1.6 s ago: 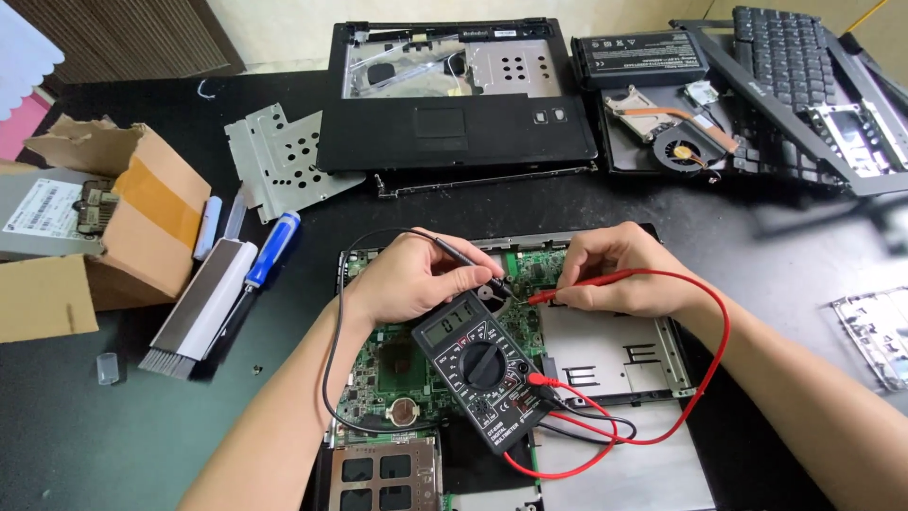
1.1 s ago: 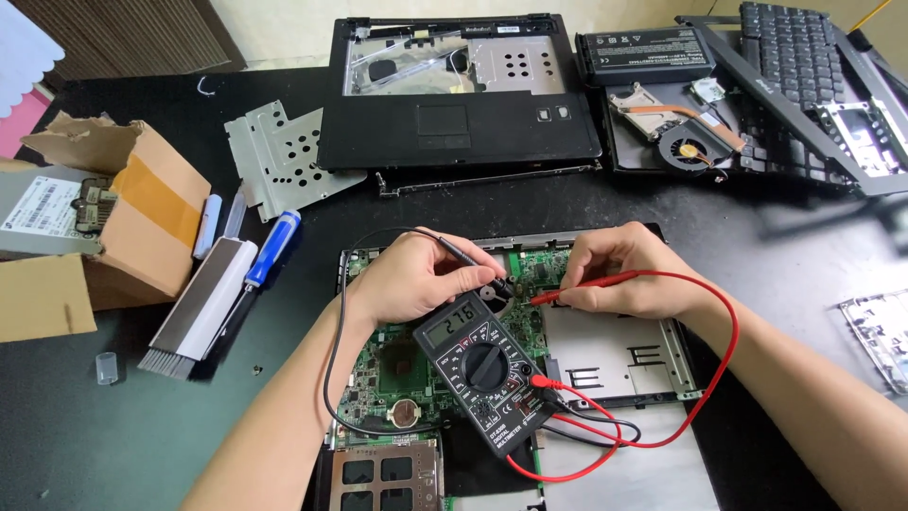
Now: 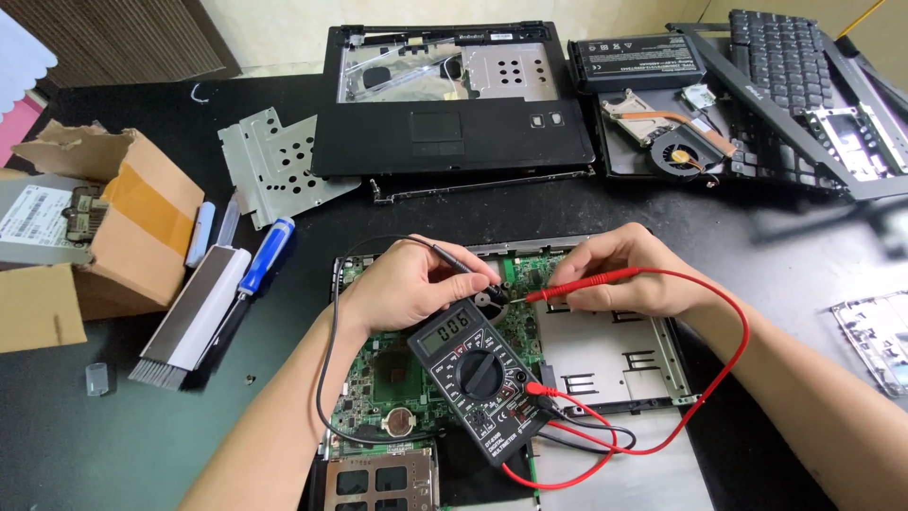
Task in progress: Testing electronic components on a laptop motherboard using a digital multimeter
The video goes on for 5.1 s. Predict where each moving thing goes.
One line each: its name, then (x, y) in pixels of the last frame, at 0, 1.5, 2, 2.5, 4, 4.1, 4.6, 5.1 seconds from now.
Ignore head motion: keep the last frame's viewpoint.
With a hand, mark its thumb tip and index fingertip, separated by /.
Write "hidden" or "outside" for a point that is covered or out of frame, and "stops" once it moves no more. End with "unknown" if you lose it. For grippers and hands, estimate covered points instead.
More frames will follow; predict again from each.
red multimeter probe: (572, 287) hidden hidden hidden (556, 270) stops

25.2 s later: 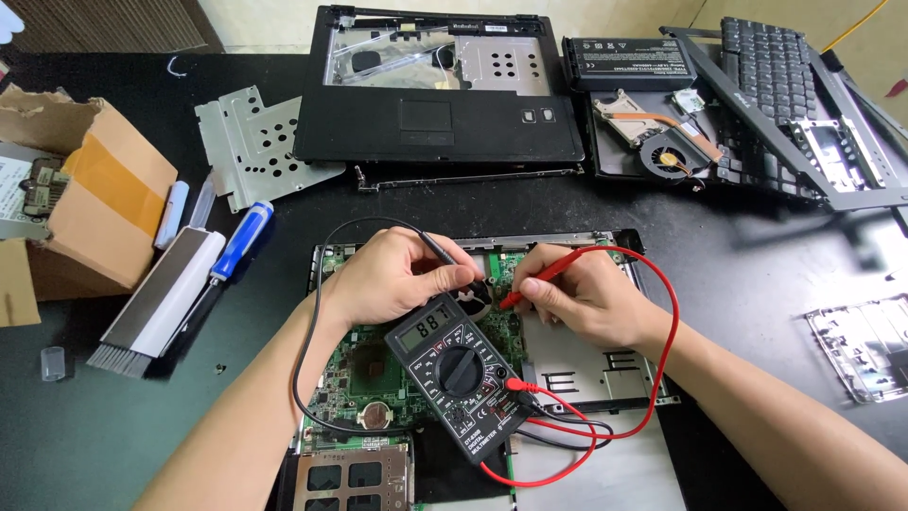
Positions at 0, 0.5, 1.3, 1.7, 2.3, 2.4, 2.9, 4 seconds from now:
black multimeter probe: (448, 260) (449, 261) (448, 263) (450, 264) (450, 264) (450, 264) (449, 274) (451, 280)
left hand: (480, 272)/(479, 276) (478, 268)/(478, 274) (477, 273)/(478, 279) (477, 274)/(478, 279) (477, 273)/(479, 278) (477, 273)/(478, 279) (482, 294)/(483, 289) (481, 307)/(485, 292)
right hand: (525, 281)/(515, 294) (523, 282)/(513, 295) (524, 286)/(512, 297) (523, 285)/(511, 296) (523, 285)/(511, 293) (526, 283)/(514, 292) (526, 302)/(515, 316) (526, 299)/(516, 313)

